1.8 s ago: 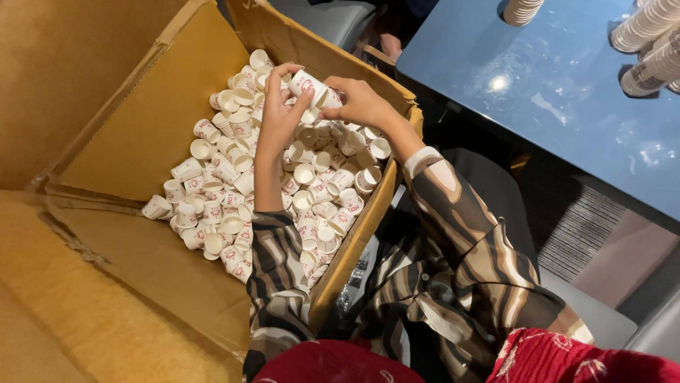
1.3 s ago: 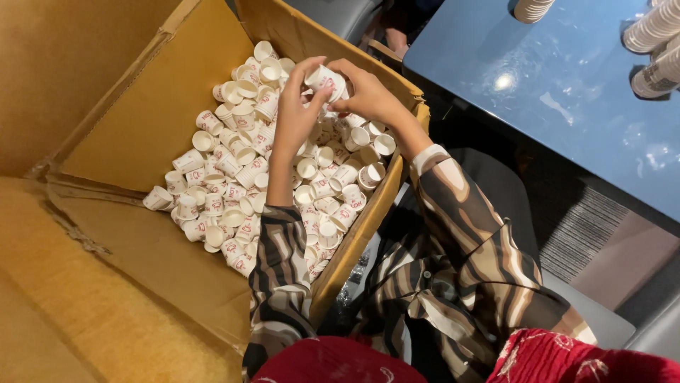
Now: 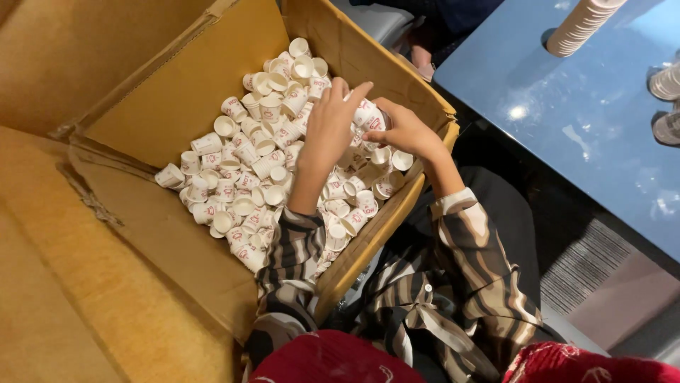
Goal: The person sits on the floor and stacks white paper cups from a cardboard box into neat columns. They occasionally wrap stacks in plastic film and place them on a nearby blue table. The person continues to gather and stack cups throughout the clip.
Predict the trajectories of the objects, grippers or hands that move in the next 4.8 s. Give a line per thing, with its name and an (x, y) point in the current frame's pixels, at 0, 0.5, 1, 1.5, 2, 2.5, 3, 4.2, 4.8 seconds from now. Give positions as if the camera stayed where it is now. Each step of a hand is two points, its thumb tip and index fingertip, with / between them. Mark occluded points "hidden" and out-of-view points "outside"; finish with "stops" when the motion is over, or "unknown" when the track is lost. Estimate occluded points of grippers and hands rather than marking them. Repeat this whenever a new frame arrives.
stack of white paper cups: (371, 117) (384, 107) (392, 92) (384, 104) (393, 88) (395, 93) (395, 92) (386, 101) (392, 92)
white paper cup with red print: hidden hidden hidden (370, 78) (391, 80) (392, 86) (393, 86) hidden hidden
left hand: (344, 122)/(367, 82) (364, 117)/(371, 61) (333, 148)/(327, 130) (368, 75)/(367, 59) (333, 108)/(327, 100) (344, 129)/(335, 123) (355, 138)/(348, 129) (381, 103)/(371, 60) (361, 154)/(365, 140)
right hand: (367, 135)/(368, 105) (373, 123)/(373, 86) (376, 111)/(383, 87) (373, 123)/(373, 99) (375, 109)/(383, 81) (376, 111)/(385, 90) (378, 112)/(386, 87) (371, 127)/(373, 92) (372, 115)/(390, 67)

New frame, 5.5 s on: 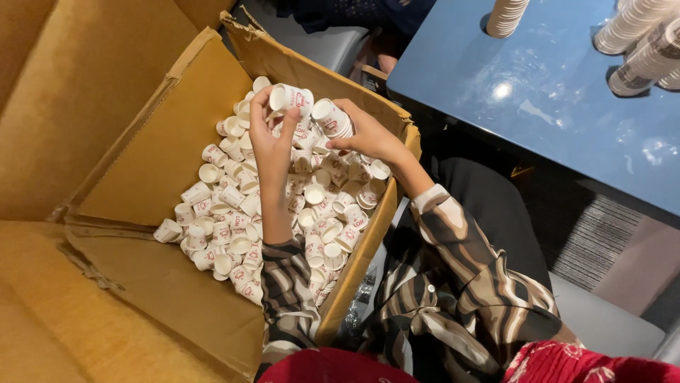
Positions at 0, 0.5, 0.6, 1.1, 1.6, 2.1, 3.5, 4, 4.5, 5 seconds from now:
stack of white paper cups: (334, 120) (336, 124) (338, 121) (354, 98) (352, 100) (354, 103) (341, 127) (347, 113) stops
white paper cup with red print: (291, 101) (328, 119) (332, 117) (352, 91) (350, 93) (352, 96) hidden hidden hidden hidden
left hand: (296, 108)/(279, 89) (338, 132)/(323, 107) (343, 137)/(327, 103) (351, 173)/(346, 172) (341, 154)/(344, 139) (339, 155)/(336, 134) (315, 124)/(324, 115) (369, 170)/(366, 148) (365, 169)/(363, 150) (312, 132)/(321, 114)
right hand: (327, 146)/(325, 107) (333, 147)/(324, 110) (334, 145)/(327, 108) (338, 122)/(346, 99) (338, 123)/(346, 102) (340, 125)/(348, 102) (339, 155)/(337, 128) (341, 139)/(345, 109) stops

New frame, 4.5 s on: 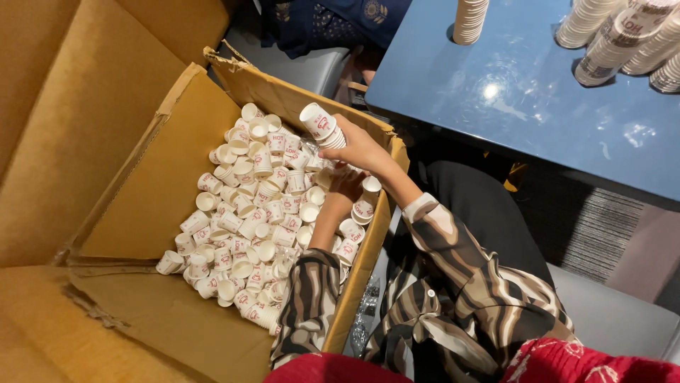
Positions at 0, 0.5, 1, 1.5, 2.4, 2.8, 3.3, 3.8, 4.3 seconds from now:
white paper cup with red print: hidden (301, 158) (304, 127) (319, 119) (317, 124) (316, 122) (315, 126) (316, 128) (314, 132)
left hand: (350, 182)/(346, 164) (293, 152)/(300, 134) (322, 147)/(314, 114) (307, 155)/(300, 140) (300, 160)/(289, 144) (284, 159)/(277, 129) (318, 187)/(313, 181) (307, 185)/(304, 181) (319, 194)/(315, 190)

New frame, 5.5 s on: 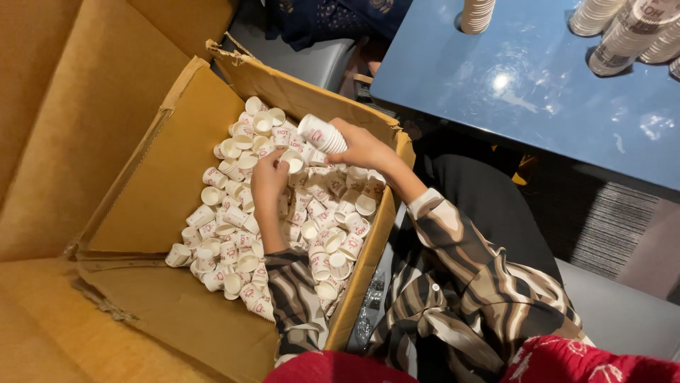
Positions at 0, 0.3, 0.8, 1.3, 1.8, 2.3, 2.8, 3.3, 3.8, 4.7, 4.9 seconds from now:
stack of white paper cups: (323, 136) (331, 216) (316, 227) (323, 203) (321, 202) (297, 170) (305, 134) (308, 123) (292, 125) (283, 146) (284, 139)
white paper cup with red print: (290, 163) (288, 210) (271, 200) (296, 171) (303, 175) (338, 264) hidden hidden hidden hidden hidden
left hand: (287, 163)/(287, 154) (283, 196)/(290, 189) (280, 221)/(283, 188) (303, 235)/(288, 187) (319, 253)/(298, 196) (299, 226)/(268, 214) (395, 248)/(384, 238) (430, 247)/(421, 239) (413, 226)/(405, 220) (274, 155)/(254, 131) (267, 138)/(264, 141)
right hand: (326, 165)/(322, 138) (340, 243)/(311, 212) (327, 249)/(300, 217) (325, 230)/(307, 188) (326, 223)/(304, 181) (304, 200)/(287, 163) (298, 161)/(300, 134) (300, 148)/(304, 123) (291, 156)/(291, 127) (281, 166)/(266, 146) (276, 154)/(270, 142)

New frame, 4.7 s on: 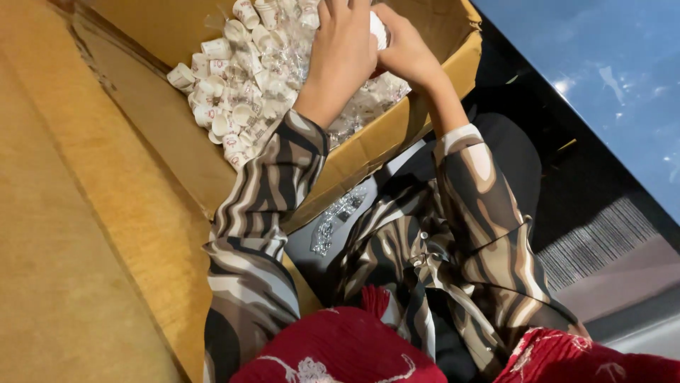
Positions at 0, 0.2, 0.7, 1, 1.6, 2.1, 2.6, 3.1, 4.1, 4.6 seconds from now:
stack of white paper cups: (378, 32) (382, 25) (395, 12) (387, 9) (409, 2) (413, 9) (420, 8) (418, 19) (400, 42) (423, 32)
white paper cup with red print: hidden hidden hidden hidden hidden hidden hidden hidden (381, 21) (417, 7)
clear plastic wrapper strip: (337, 218) (337, 218) (346, 194) (338, 248) (325, 3) hidden hidden hidden hidden hidden
crumpled clear plastic film: (292, 59) (292, 59) (292, 59) (292, 59) (292, 59) (310, 60) (299, 66) (268, 65) stops
left hand: (365, 36)/outside (369, 11)/(361, 14) (386, 180)/(368, 165) (380, 208)/(380, 202) (318, 51)/(315, 49) (324, 71)/(341, 32) (379, 31)/(383, 27) (379, 78)/(369, 69) (382, 46)/outside outside
right hand: (362, 55)/(357, 22) (362, 39)/(362, 21) (376, 26)/(383, 9) (373, 40)/outside (388, 30)/outside (389, 40)/(407, 5) (399, 44)/(417, 8) (400, 51)/(417, 17) (398, 68)/(409, 23) (401, 61)/(414, 21)

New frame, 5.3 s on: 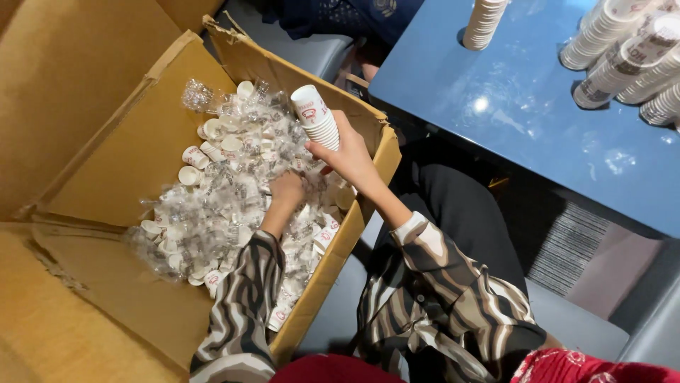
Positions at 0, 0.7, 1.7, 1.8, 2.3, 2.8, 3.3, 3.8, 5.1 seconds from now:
stack of white paper cups: (317, 119) (299, 134) (305, 124) (310, 118) (302, 122) (303, 126) (300, 129) (296, 128) (293, 119)
white paper cup with red print: (309, 105) (289, 121) hidden hidden hidden hidden hidden hidden hidden
white paper cup with red print: hidden (205, 110) (298, 108) (303, 102) (294, 106) (296, 111) (292, 114) (286, 113) hidden
white paper cup with red print: hidden hidden hidden hidden hidden hidden (234, 100) (205, 97) (282, 94)
left hand: (302, 186)/(295, 177) (230, 126)/(216, 97) (312, 133)/(299, 102) (309, 140)/(301, 112) (285, 168)/(277, 152) (292, 161)/(280, 143) (253, 107)/(217, 79) (230, 109)/(184, 69) (263, 119)/(262, 110)
right hand: (305, 148)/(316, 121) (295, 162)/(301, 133) (302, 160)/(302, 128) (304, 156)/(304, 123) (293, 155)/(301, 130) (297, 157)/(305, 127) (295, 160)/(304, 133) (291, 161)/(298, 129) (289, 151)/(299, 132)

